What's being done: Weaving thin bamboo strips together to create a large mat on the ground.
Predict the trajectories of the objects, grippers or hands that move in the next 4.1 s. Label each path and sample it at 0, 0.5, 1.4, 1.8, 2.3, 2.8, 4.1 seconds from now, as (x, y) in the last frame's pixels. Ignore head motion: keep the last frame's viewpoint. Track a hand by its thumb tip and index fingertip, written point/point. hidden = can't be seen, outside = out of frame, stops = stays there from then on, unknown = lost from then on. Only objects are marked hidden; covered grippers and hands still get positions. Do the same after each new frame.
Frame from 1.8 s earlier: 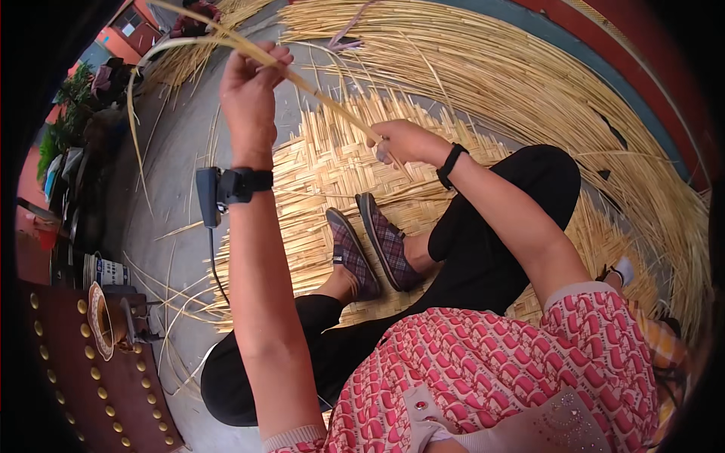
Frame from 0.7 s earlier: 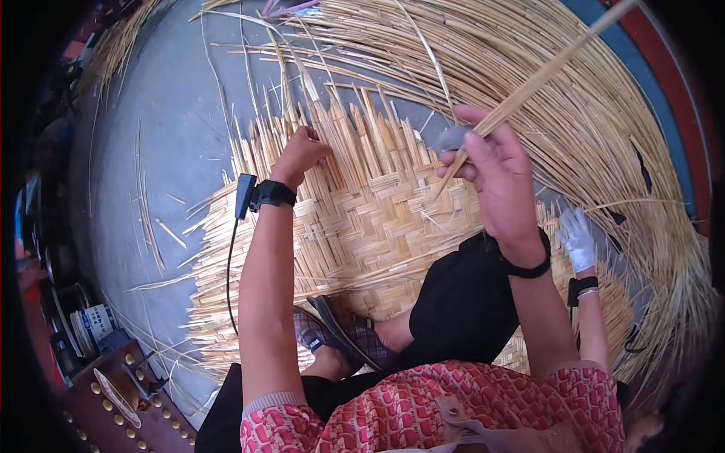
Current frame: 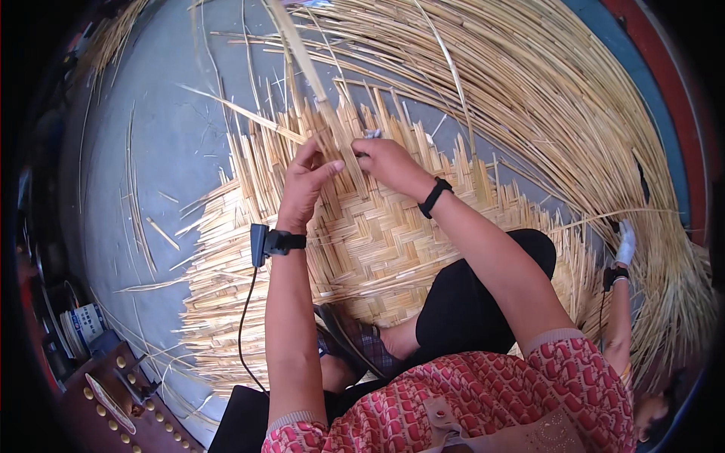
long narrow bamboo strip: (323, 102) (319, 197) (304, 204) (374, 178) (344, 195) (317, 206) (317, 206)
left hand: (341, 162)/(331, 132) (299, 202)/(295, 196) (373, 177)/(373, 173) (364, 205)/(375, 176) (424, 184)/(430, 178) (425, 160)/(424, 158) unknown
right hand: (360, 162)/(355, 154) (437, 165)/(440, 161) (409, 156)/(402, 143) (461, 156)/(459, 152) (438, 146)/(433, 142) (433, 153)/(434, 139) (464, 92)/(464, 88)

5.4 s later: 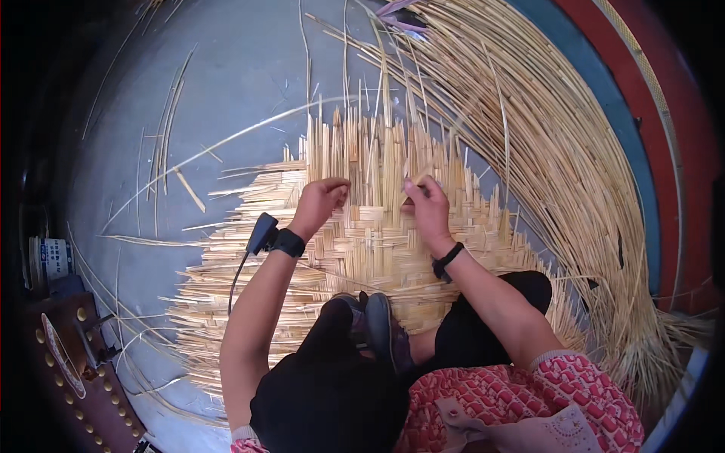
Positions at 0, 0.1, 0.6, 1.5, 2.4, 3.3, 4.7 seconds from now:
thin curved bamboo strip: (328, 101) (457, 165) (421, 62) (330, 59) (465, 95) (293, 203) (265, 209)
left hand: (344, 189)/(349, 188) (342, 177)/(344, 176) (363, 185)/(358, 180) (357, 182)/(354, 176) (381, 183)/(368, 172) (306, 204)/(303, 197) (277, 207)/(269, 196)
right hand: (408, 182)/(405, 186) (408, 197)/(404, 196) (403, 208)/(401, 203) (395, 219)/(395, 212) (423, 200)/(421, 195) (390, 186)/(384, 167) (348, 216)/(344, 187)

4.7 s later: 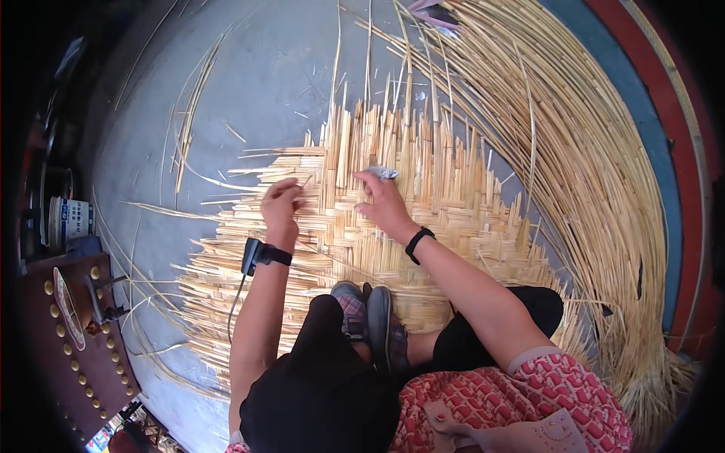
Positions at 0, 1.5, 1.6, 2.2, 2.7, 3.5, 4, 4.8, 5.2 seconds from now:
wide flattened bamboo strip: hidden hidden hidden hidden hidden (479, 199) (427, 210) (383, 212) (383, 201)
left hand: (290, 187)/(284, 175) (357, 304)/(365, 289) (347, 300)/(355, 286) (295, 291)/(294, 287) (285, 332)/(283, 321) (380, 74)/(408, 81) (387, 178)/(389, 164) (317, 194)/(315, 181) (286, 186)/(284, 194)
right hand: (360, 203)/(359, 174) (463, 259)/(464, 249) (472, 257)/(473, 246) (602, 178)/(601, 171) (614, 167)/(616, 166) (582, 329)/(583, 327) (478, 244)/(479, 215) (458, 232)/(465, 221) (480, 218)/(488, 212)

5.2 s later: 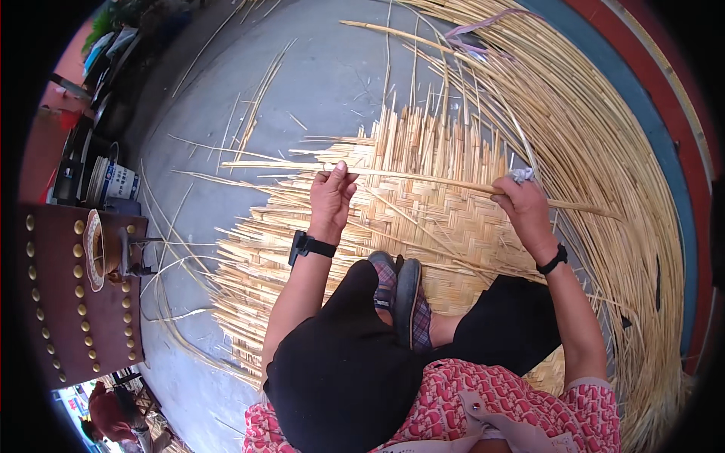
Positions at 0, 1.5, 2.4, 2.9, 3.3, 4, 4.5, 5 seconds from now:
wide flattened bamboo strip: (419, 178) (473, 139) (473, 144) (470, 150) (477, 150) (439, 180) (399, 170) (412, 160)
left hand: (340, 163)/(338, 171) (389, 158)/(388, 152) (407, 152)/(407, 153) (435, 166)/(425, 149) (422, 91)/(439, 111) (393, 166)/(390, 162) (358, 148)/(365, 145) (397, 152)/(387, 140)
right hand: (498, 196)/(504, 190) (473, 165)/(466, 161) (466, 156)/(461, 157) (464, 163)/(453, 162) (470, 157)/(466, 148) (500, 202)/(499, 200) (398, 179)/(400, 166) (409, 169)/(417, 172)

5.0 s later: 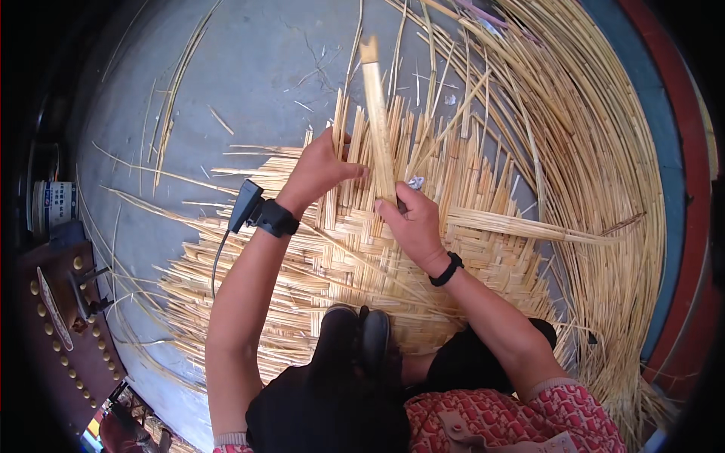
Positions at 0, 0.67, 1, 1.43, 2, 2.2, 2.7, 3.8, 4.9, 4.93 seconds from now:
wide flattened bamboo strip: (386, 187) (389, 185) (381, 195) (399, 209) (420, 214) (410, 222) hidden hidden (502, 240) (502, 240)
left hand: (365, 171)/(350, 145) (366, 170)/(361, 144) (306, 169)/(301, 158) (297, 179)/(293, 169) (244, 197)/(228, 181) (152, 282)/(129, 281) outside outside outside outside
right hand: (382, 202)/(392, 203) (378, 203)/(387, 201) (384, 190)/(382, 177) (487, 219)/(491, 208) (480, 221)/(479, 206) (498, 258)/(501, 234) (563, 335)/(556, 304) outside outside outside/(521, 441)

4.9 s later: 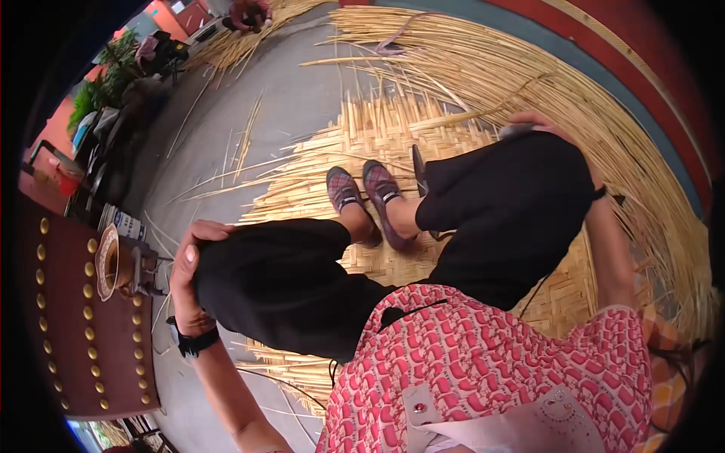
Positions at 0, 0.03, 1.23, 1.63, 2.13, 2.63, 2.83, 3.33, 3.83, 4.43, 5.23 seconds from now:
wide flattened bamboo strip: (442, 120) (442, 120) (442, 120) (471, 125) (487, 129) (473, 121) (447, 127) (447, 127) (447, 128) (416, 109) (420, 139)
dark metal knife: (419, 170) (419, 170) (609, 186) (532, 170) (483, 143) (488, 148) (485, 142) (447, 197) (440, 199) stops
left hand: (190, 249)/(227, 240) (194, 243)/(230, 236) (424, 47)/(416, 46) (481, 125)/(471, 119) (493, 132)/(494, 134) (483, 118)/(482, 126) (442, 76)/(445, 79) (317, 164)/(323, 154) (439, 132)/(436, 126) (423, 107)/(428, 121) (401, 147)/(388, 130)
right hand: (543, 128)/(517, 129) (536, 143)/(515, 139) (589, 197)/(590, 193) (551, 198)/(543, 166) (503, 156)/(490, 143) (490, 149)/(482, 145) (499, 153)/(492, 147) (474, 194)/(463, 190) (468, 161)/(468, 160) (441, 128)/(438, 122) (450, 128)/(452, 127)

